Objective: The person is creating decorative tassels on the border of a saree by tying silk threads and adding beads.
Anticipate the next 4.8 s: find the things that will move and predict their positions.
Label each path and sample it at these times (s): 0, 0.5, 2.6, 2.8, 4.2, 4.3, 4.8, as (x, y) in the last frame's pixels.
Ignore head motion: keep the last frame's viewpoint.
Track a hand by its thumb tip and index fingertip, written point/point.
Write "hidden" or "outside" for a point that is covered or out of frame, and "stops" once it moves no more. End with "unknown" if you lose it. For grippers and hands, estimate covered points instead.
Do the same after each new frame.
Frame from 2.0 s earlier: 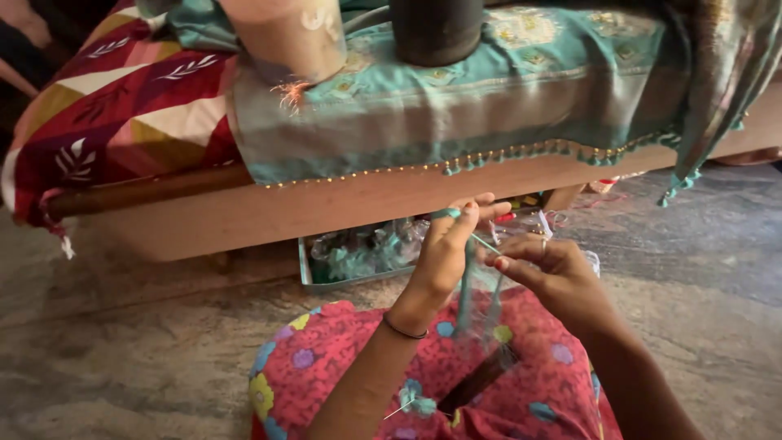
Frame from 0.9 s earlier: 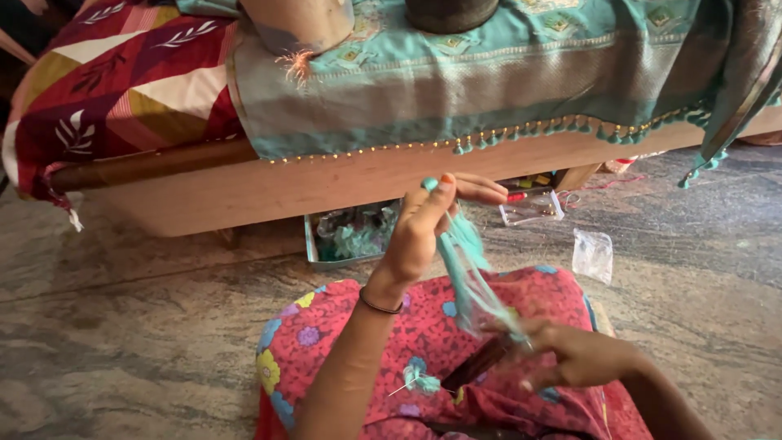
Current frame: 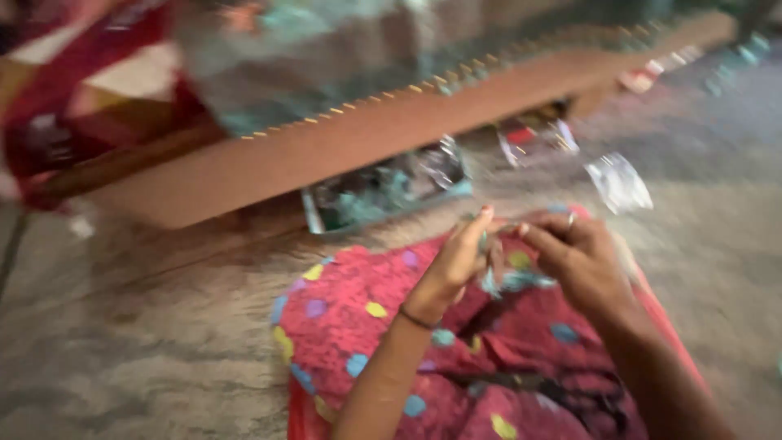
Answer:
teal silk thread bundle: (507, 280) (613, 383) (525, 344) (515, 342) (365, 407) (326, 432) outside
left hand: (488, 209)/(525, 233) (583, 370)/(621, 420) (449, 281)/(465, 277) (459, 275)/(464, 262) (312, 392)/(304, 383) (387, 384)/(383, 367) (468, 401)/(461, 397)
right hand: (526, 233)/(515, 231) (742, 337)/(733, 335) unknown

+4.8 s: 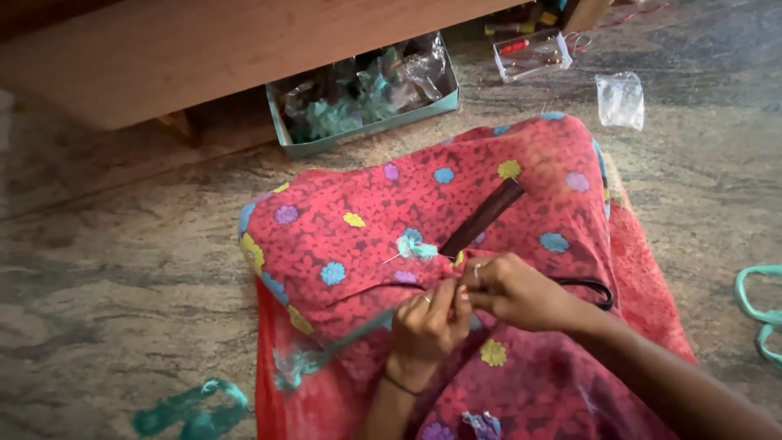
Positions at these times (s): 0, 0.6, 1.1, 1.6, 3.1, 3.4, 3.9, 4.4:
teal silk thread bundle: (348, 339) (318, 308) (372, 209) (387, 166) (378, 165) (377, 168) (370, 168) (367, 176)
long metal needle: hidden hidden hidden hidden (436, 152) (433, 159) (403, 157) (398, 180)
left hand: (459, 289)/(451, 286) (456, 221)/(456, 211) (405, 155)/(402, 153) (399, 161)/(401, 160) (398, 158)/(402, 156) (398, 161)/(401, 159) (381, 156)/(385, 158) (379, 164)/(383, 162)
right hand: (463, 303)/(470, 300) (469, 224)/(466, 222) (531, 109)/(528, 108) (538, 65)/(537, 67) (427, 157)/(432, 158) (426, 162)/(428, 164) (407, 163)/(405, 161) (399, 164)/(394, 147)

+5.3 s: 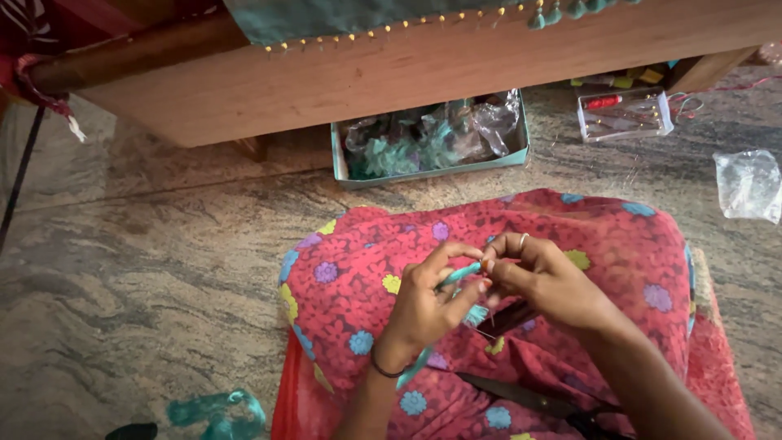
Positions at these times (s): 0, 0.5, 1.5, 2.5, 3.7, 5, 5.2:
teal silk thread bundle: (455, 277) (451, 276) (469, 283) (457, 290) (511, 248) (598, 226) (624, 217)
long metal needle: (489, 306) (488, 306) (498, 314) (490, 256) (540, 202) (678, 124) (693, 111)
left hand: (482, 279)/(477, 252) (471, 270)/(470, 260) (499, 288)/(480, 271) (434, 241)/(425, 221) (497, 295)/(492, 302) (645, 149)/(655, 136) (655, 144)/(662, 136)
right hand: (491, 265)/(485, 267) (488, 274)/(482, 266) (491, 272)/(487, 271) (497, 268)/(488, 275) (545, 206)/(552, 214) (719, 103)/(708, 109) (743, 84)/(723, 97)

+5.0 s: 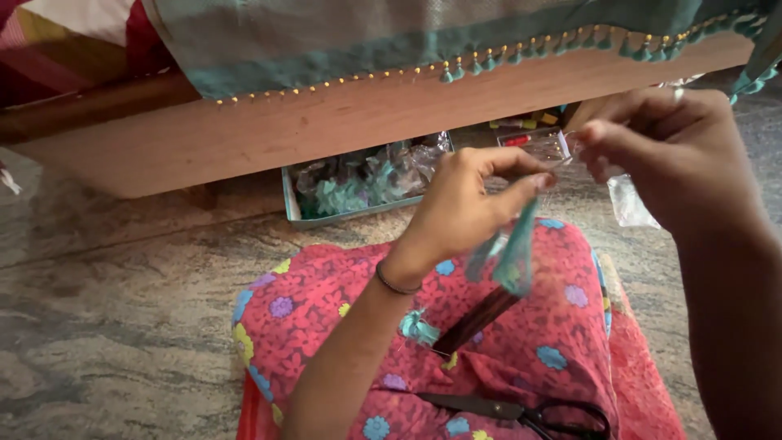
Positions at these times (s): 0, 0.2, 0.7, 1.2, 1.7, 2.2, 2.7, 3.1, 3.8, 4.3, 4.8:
teal silk thread bundle: (518, 244) (534, 236) (536, 230) (506, 218) (544, 186) (642, 201) (570, 289) (552, 285) (571, 279) (564, 281) (557, 278)
brown comb: (477, 320) (477, 320) (477, 320) (477, 320) (459, 337) (534, 348) (660, 243) (605, 240) (684, 247) (620, 309) (592, 276)
long metal needle: (562, 163) (568, 154) (568, 163) (533, 164) (601, 82) (557, 182) (526, 252) (508, 294) (496, 293) (488, 292) hidden
left hand: (542, 182)/(549, 172) (547, 178)/(553, 172) (531, 190)/(539, 188) (501, 170)/(499, 154) (580, 112)/(593, 101) (608, 212)/(614, 213) (494, 308)/(500, 309) (503, 304)/(508, 307) (505, 297)/(509, 299) (483, 293)/(488, 296) (483, 289)/(491, 284)
right hand: (585, 147)/(580, 152) (595, 134)/(585, 144) (588, 116)/(572, 139) (557, 125)/(541, 141) (479, 317)/(471, 302) (553, 348)/(541, 337) (632, 280)/(630, 277) (584, 289)/(580, 283) (675, 282)/(669, 281) (625, 314)/(618, 305) (615, 300)/(618, 292)

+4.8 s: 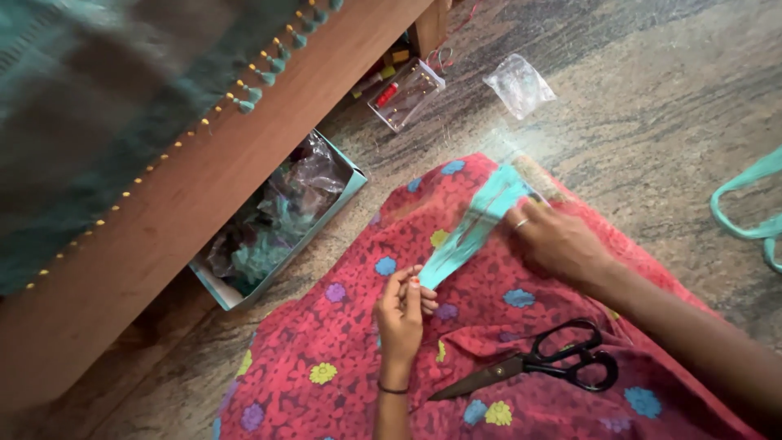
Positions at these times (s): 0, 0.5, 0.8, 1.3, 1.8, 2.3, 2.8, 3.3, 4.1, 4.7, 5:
teal silk thread bundle: (472, 227) (472, 226) (467, 239) (448, 242) (449, 249) (451, 248) (448, 252) (446, 259) (448, 254) (445, 255) (449, 250)
brown comb: (491, 215) (479, 217) (489, 177) (452, 216) (448, 222) (460, 203) (465, 207) (453, 232) (442, 190) (428, 190) (439, 175)
left hand: (414, 281)/(420, 270) (435, 273)/(443, 258) (414, 286)/(422, 270) (402, 305)/(411, 290) (396, 310)/(405, 294) (390, 306)/(394, 294) (390, 312)/(391, 303) (390, 314)/(393, 305) stops
right hand: (533, 213)/(532, 203) (504, 222)/(502, 217) (501, 209)/(507, 209) (494, 221)/(493, 215) (491, 236)/(491, 225) (490, 202)/(493, 192) (497, 206)/(499, 195) (490, 222)/(496, 214) (476, 217)/(466, 194) (469, 203)/(475, 193) (472, 191)/(473, 183)

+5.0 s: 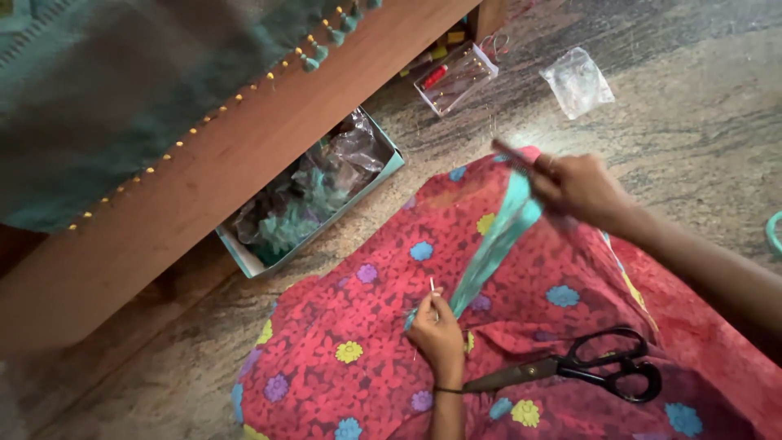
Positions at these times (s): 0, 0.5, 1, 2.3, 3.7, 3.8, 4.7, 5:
brown comb: (514, 158) (518, 184) (543, 186) (529, 179) (548, 170) (542, 171) (600, 129) hidden
long metal needle: (433, 288) (434, 292) (437, 287) (438, 286) (449, 283) (450, 284) (445, 288) (454, 280)
left hand: (437, 297)/(439, 291) (434, 298)/(439, 294) (437, 295)/(440, 289) (439, 290)/(442, 284) (451, 286)/(452, 285) (451, 287)/(454, 288) (447, 285)/(444, 279) (461, 263)/(462, 264)
right hand: (534, 181)/(535, 173) (546, 193)/(546, 189) (567, 232)/(561, 219) (564, 197)/(565, 185) (570, 198)/(577, 191) (570, 199)/(561, 192) (612, 154)/(612, 163) (566, 303)/(561, 301)

